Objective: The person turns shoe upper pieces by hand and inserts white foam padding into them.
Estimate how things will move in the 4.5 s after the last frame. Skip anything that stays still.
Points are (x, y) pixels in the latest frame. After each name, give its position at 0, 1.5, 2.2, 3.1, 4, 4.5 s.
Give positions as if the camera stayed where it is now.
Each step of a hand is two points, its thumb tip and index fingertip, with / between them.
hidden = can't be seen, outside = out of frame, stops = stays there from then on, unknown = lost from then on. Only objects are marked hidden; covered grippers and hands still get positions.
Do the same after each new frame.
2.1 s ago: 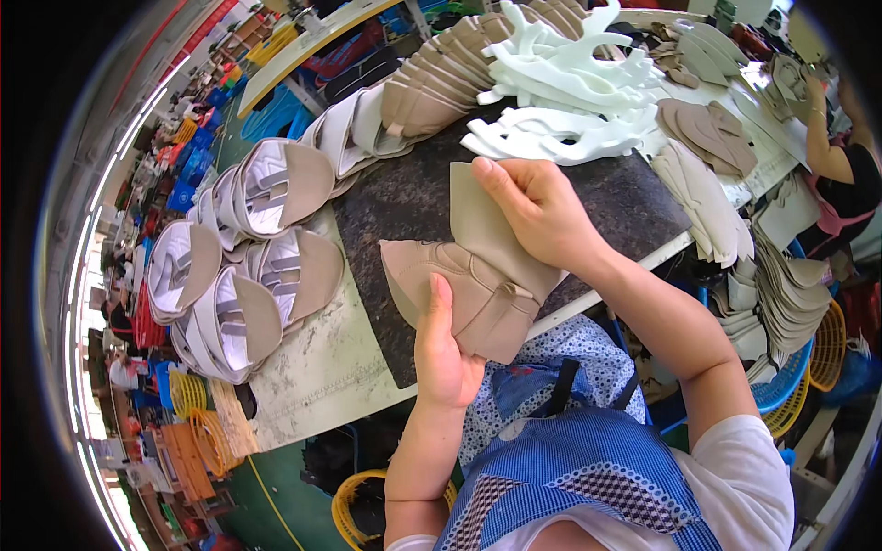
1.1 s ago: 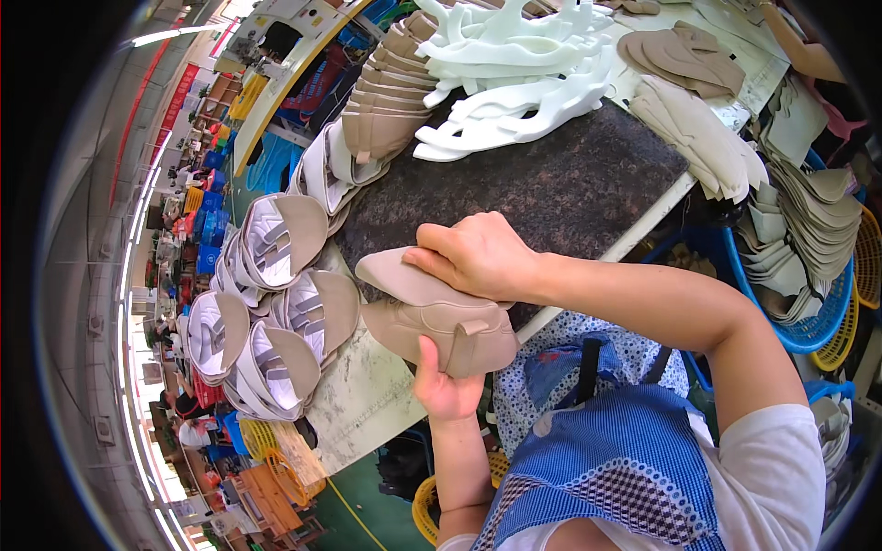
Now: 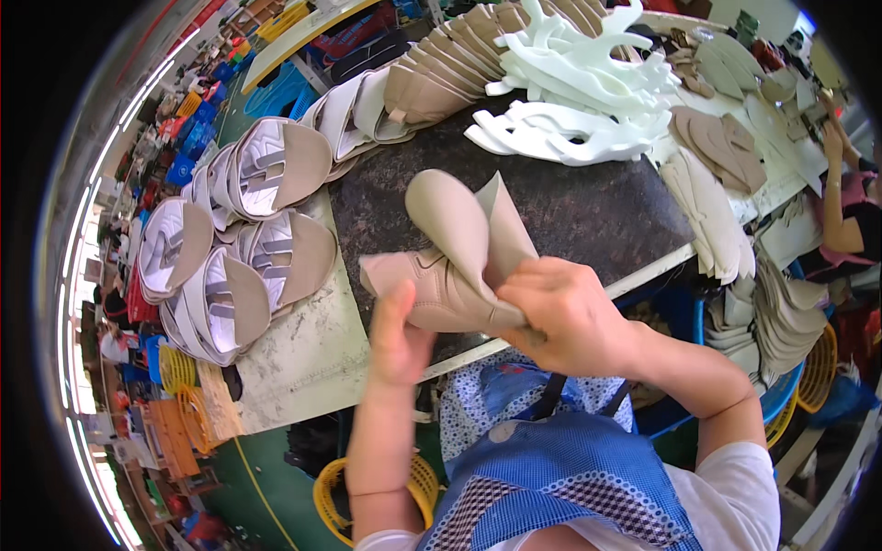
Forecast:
beige shoe upper: (452, 269) (397, 259) (405, 291) (443, 269) (469, 294) (480, 313)
left hand: (403, 282)/(443, 250) (433, 314)/(399, 257) (437, 311)/(411, 264) (450, 288)/(435, 245) (455, 382)/(481, 288) (473, 345)/(471, 308)
right hand: (498, 333)/(511, 310) (466, 264)/(453, 196) (477, 348)/(475, 332) (485, 318)/(518, 324) (521, 351)/(516, 345) (517, 364)/(526, 367)

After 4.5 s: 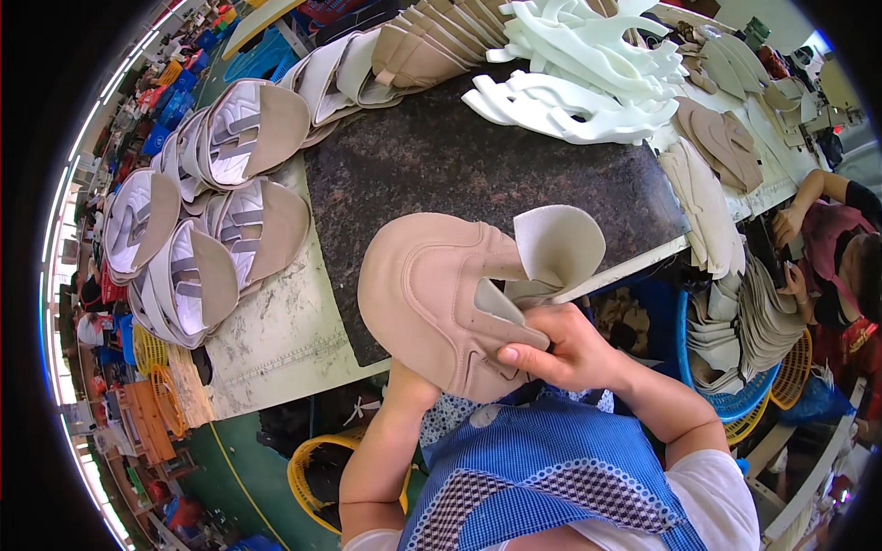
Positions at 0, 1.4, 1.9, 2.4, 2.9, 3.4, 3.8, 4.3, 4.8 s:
beige shoe upper: (462, 296) (357, 216) (472, 211) (468, 196) (460, 223) (397, 229) (439, 264) (500, 251) (458, 290)
left hand: (453, 330)/(449, 289) (458, 281)/(447, 224) (424, 270)/(411, 265) (403, 251)/(406, 240) (385, 283)/(400, 268) (385, 358)/(351, 261) (413, 291)/(403, 224) (439, 254)/(472, 226) (391, 275)/(431, 255)
right hand: (503, 355)/(511, 357) (468, 240)/(475, 208) (477, 276)/(471, 233) (458, 227)/(454, 218) (510, 269)/(494, 258) (470, 133)/(434, 122) (511, 196)/(498, 250) (562, 183)/(551, 205) (492, 201)/(501, 206)

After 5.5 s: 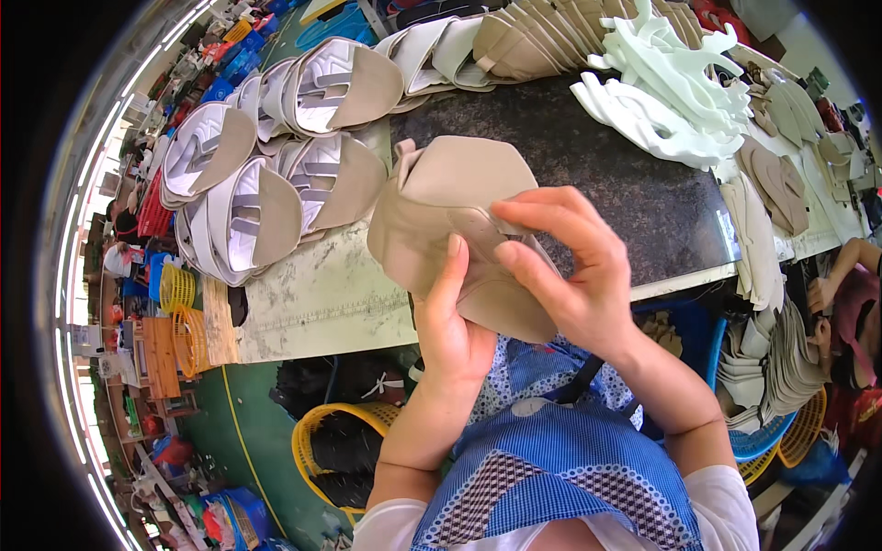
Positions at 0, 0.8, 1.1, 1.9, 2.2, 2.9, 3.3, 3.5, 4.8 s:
beige shoe upper: (455, 227) (490, 233) (485, 245) (474, 184) (483, 193) (473, 233) (496, 218) (489, 176) (280, 272)
left hand: (456, 240)/(450, 202) (465, 231)/(453, 183) (469, 214)/(459, 165) (522, 211)/(513, 170) (490, 220)/(506, 199) (436, 292)/(447, 255) (467, 289)/(496, 247) (506, 275)/(532, 234) (320, 300)/(321, 294)
right hand: (507, 254)/(508, 212) (520, 218)/(520, 208) (533, 224)/(531, 221) (549, 219)/(533, 205) (553, 216)/(543, 203) (516, 291)/(500, 243) (577, 249)/(578, 241) (599, 210)/(600, 210) (542, 225)/(527, 223)

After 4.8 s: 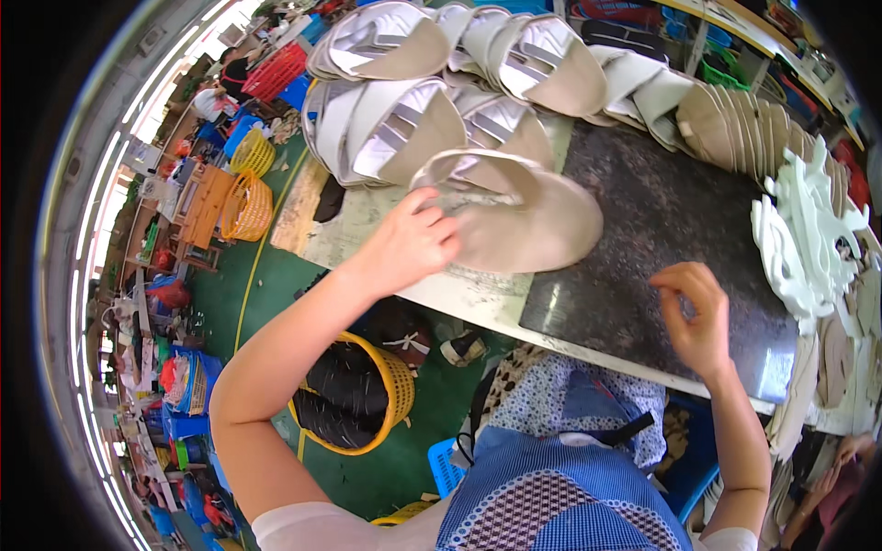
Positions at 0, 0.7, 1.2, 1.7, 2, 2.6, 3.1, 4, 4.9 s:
beige shoe upper: (507, 214) (519, 232) stops
beige shoe upper: (384, 41) (382, 8) (605, 265) (724, 298) (724, 298) (724, 298) (724, 298) (657, 319) (669, 320)
white foam padding strip: hidden hidden hidden hidden (822, 219) (863, 289) (818, 408) (663, 265) (687, 261)
left hand: (437, 247)/(442, 242) outside (626, 207)/(647, 187) (723, 182)/(733, 171) (764, 263)/(786, 231) (756, 259)/(773, 234) (700, 256)/(713, 209) (634, 268)/(666, 220) (669, 269)/(678, 240)
right hand: (670, 291)/(661, 283) (661, 308)/(653, 301) (695, 234)/(707, 176) (803, 220)/(801, 208) (784, 210)/(794, 197) (861, 280)/(859, 259) (833, 380)/(825, 358) (684, 283)/(677, 274) (695, 269)/(701, 264)

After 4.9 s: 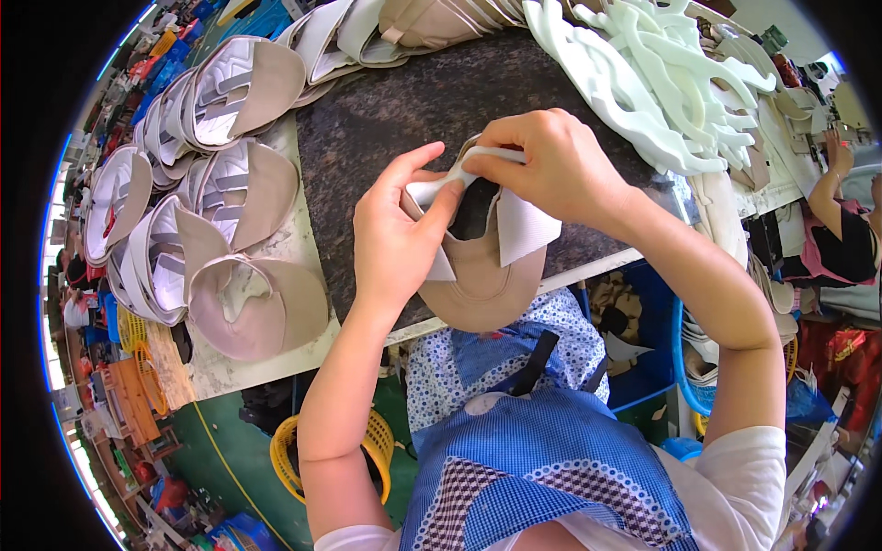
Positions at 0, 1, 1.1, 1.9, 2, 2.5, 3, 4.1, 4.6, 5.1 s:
beige shoe upper: (480, 245) (534, 248) (537, 248) (510, 226) (530, 201) (521, 199) (517, 187) (527, 202) (410, 242) (354, 183)
white foam padding strip: (466, 165) (507, 160) (507, 158) (473, 140) (482, 157) (466, 154) (465, 147) (488, 132) hidden hidden
left hand: (449, 190)/(444, 151) (474, 173)/(471, 166) (475, 172)/(475, 163) (465, 158)/(459, 137) (457, 166)/(458, 150) (447, 171)/(453, 155) (449, 167)/(450, 151) (446, 179)/(468, 138) (279, 243)/(326, 149) (308, 226)/(383, 132)
right hand: (478, 168)/(488, 156) (532, 165)/(544, 164) (533, 162)/(545, 162) (481, 212)/(500, 181) (521, 157)/(537, 120) (490, 148)/(490, 131) (496, 137)/(493, 123) (505, 136)/(519, 115) (483, 76)/(471, 37) (436, 221)/(433, 199)

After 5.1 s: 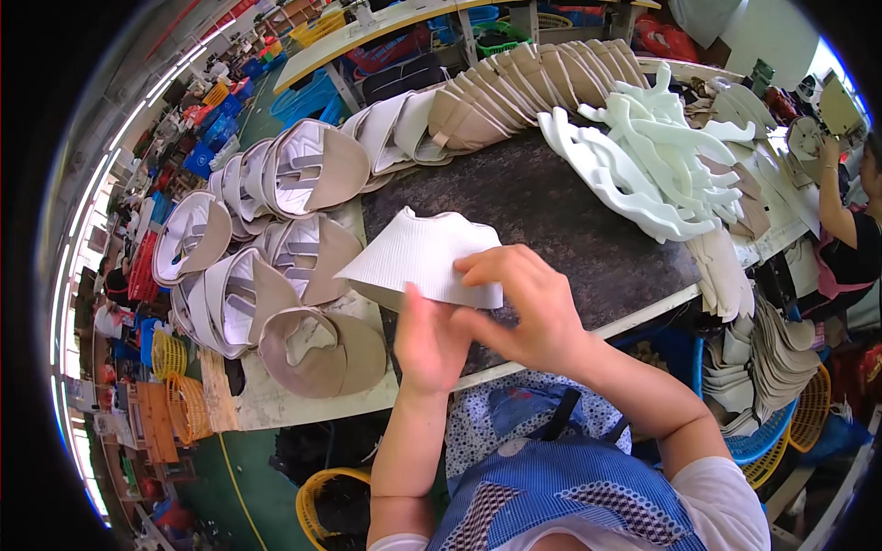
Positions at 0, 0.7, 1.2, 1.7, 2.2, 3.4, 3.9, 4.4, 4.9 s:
beige shoe upper: (425, 262) (429, 260) (472, 288) (417, 284) (436, 293) (487, 284) (473, 267) (448, 250) (416, 265)
left hand: (393, 287)/(440, 226) (366, 264)/(412, 230) (444, 306)/(472, 271) (392, 319)/(418, 270) (411, 332)/(448, 290) (436, 250)/(474, 254) (449, 285)/(491, 254) (391, 282)/(434, 235) (466, 325)/(430, 256)
right hand: (479, 292)/(477, 276) (483, 278)/(483, 254) (506, 224)/(512, 250) (422, 221)/(445, 218) (453, 234)/(463, 223) (532, 349)/(531, 324) (559, 308)/(508, 220) (521, 185)/(502, 196) (487, 264)/(488, 225)

